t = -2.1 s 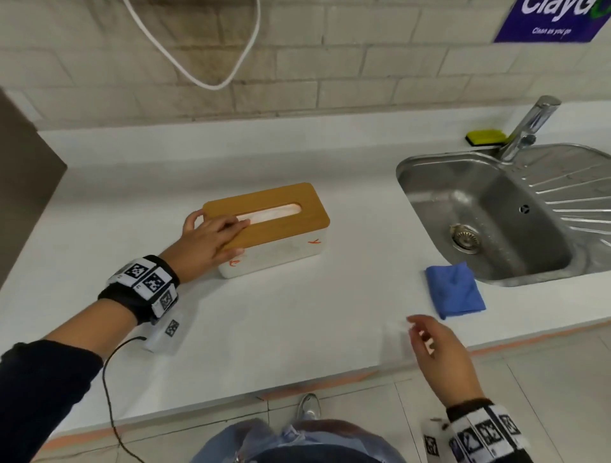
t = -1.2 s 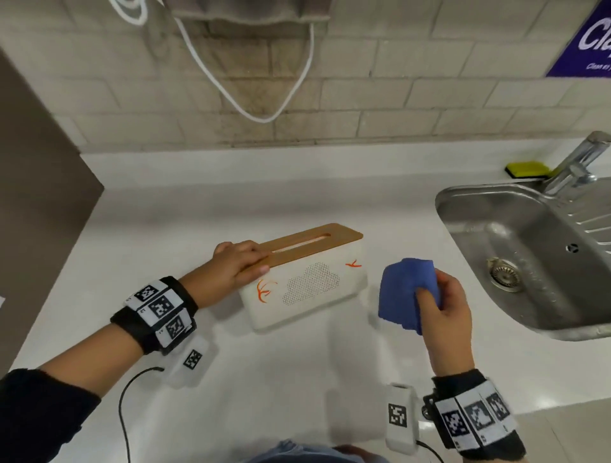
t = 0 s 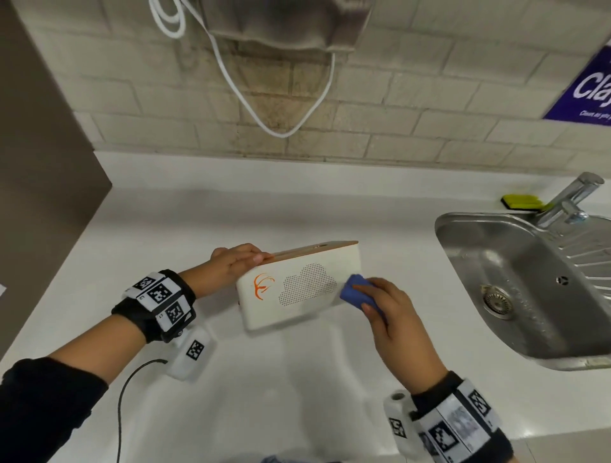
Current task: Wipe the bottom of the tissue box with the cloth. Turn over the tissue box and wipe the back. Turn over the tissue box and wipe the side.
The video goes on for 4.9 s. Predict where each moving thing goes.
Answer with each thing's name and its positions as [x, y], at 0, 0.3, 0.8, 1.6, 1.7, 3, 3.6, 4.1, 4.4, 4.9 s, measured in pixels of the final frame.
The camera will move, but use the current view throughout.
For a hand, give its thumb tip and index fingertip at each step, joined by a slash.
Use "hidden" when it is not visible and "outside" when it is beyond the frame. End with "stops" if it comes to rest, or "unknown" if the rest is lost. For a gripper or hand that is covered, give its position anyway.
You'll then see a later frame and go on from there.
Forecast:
white tissue box with wooden lid: [299, 284] [308, 282] [299, 278] [286, 288] [279, 284] [257, 262] [263, 242] [261, 258] [266, 250] [235, 286]
blue cloth: [358, 292] [263, 276] [248, 323] [390, 302] [392, 305] [290, 232] [256, 251] [296, 263] [361, 262] [356, 302]
left hand: [262, 250]/[280, 257] [258, 245]/[266, 268] [259, 239]/[277, 257] [248, 305]/[261, 270] [233, 287]/[256, 260] [248, 224]/[260, 233] [239, 212]/[250, 230] [242, 218]/[255, 234] [238, 216]/[252, 226] [216, 310]/[236, 278]
right hand: [366, 302]/[350, 286] [272, 300]/[260, 277] [251, 336]/[240, 330] [417, 296]/[406, 305] [414, 308]/[413, 314] [284, 240]/[279, 219] [235, 287]/[230, 274] [289, 308]/[296, 296] [340, 285]/[353, 277] [334, 322]/[343, 312]

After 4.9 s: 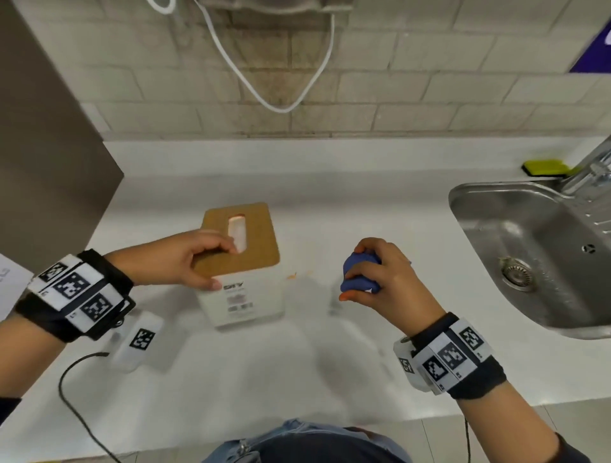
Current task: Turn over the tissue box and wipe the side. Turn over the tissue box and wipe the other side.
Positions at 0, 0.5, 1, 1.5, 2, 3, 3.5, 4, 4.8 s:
white tissue box with wooden lid: [241, 263] [232, 266] [263, 275] [261, 260] [259, 247] [264, 248] [264, 256] [263, 256] [232, 279]
blue cloth: [361, 273] [325, 284] [339, 258] [307, 244] [266, 255] [243, 274] [265, 272] [335, 243] [343, 277]
left hand: [223, 285]/[242, 255] [219, 303]/[200, 256] [234, 275]/[240, 249] [233, 255]/[251, 240] [224, 245]/[242, 235] [225, 243]/[245, 238] [225, 248]/[245, 238] [225, 254]/[246, 240] [182, 295]/[213, 267]
right hand: [341, 295]/[350, 284] [305, 300]/[310, 293] [329, 251]/[329, 240] [301, 243]/[315, 224] [241, 258]/[239, 248] [222, 303]/[214, 293] [260, 301]/[249, 302] [328, 263]/[317, 254] [329, 264]/[336, 259]

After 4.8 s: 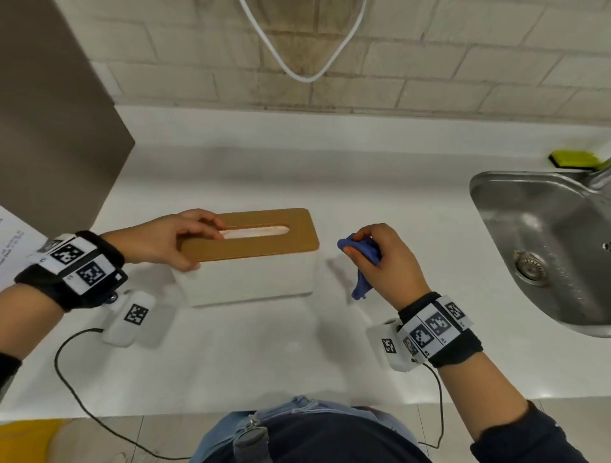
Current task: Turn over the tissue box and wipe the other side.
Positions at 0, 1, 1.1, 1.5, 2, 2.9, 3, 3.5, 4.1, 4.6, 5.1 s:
white tissue box with wooden lid: [248, 256] [267, 226] [262, 220] [233, 217] [237, 209] [222, 215] [219, 215] [224, 213] [225, 208] [245, 195] [230, 206]
blue cloth: [362, 261] [340, 252] [335, 226] [257, 189] [236, 240] [243, 199] [241, 196] [267, 183] [245, 193] [204, 224] [270, 201]
left hand: [198, 268]/[229, 242] [248, 213]/[255, 202] [229, 198]/[243, 195] [205, 181]/[225, 184] [204, 176]/[229, 185] [203, 173]/[227, 179] [200, 171]/[225, 179] [200, 169]/[226, 178] [199, 167]/[222, 179] [206, 170]/[222, 182] [208, 167]/[226, 178]
right hand: [348, 247]/[356, 242] [328, 244]/[330, 233] [327, 217]/[329, 203] [251, 183]/[240, 177] [218, 269]/[214, 254] [259, 151]/[267, 159] [264, 176]/[255, 176] [298, 158]/[311, 124] [230, 225]/[234, 181] [204, 258]/[174, 228] [269, 220]/[259, 195]

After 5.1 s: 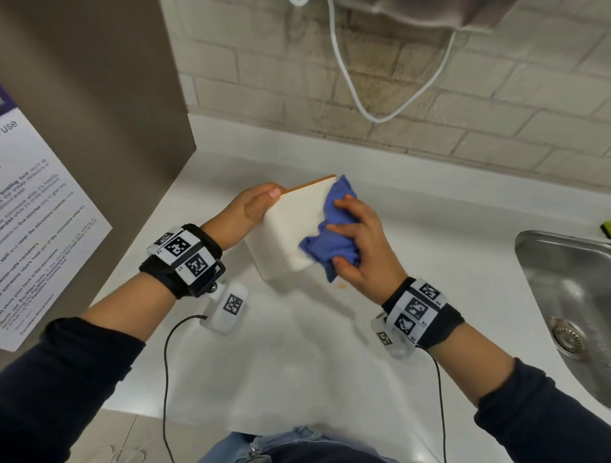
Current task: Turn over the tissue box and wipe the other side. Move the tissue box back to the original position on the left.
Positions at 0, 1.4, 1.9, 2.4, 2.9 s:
white tissue box with wooden lid: [291, 229] [306, 261] [264, 250] [289, 265] [316, 281]
blue cloth: [332, 232] [388, 286] [359, 312] [410, 329] [539, 367]
left hand: [280, 190]/[291, 202] [319, 292]/[318, 257] [289, 295]/[258, 270] [309, 318]/[279, 289] [342, 340]/[306, 309]
right hand: [328, 250]/[323, 224] [396, 293]/[383, 276] [366, 324]/[354, 309] [413, 341]/[411, 324] [527, 377]/[552, 374]

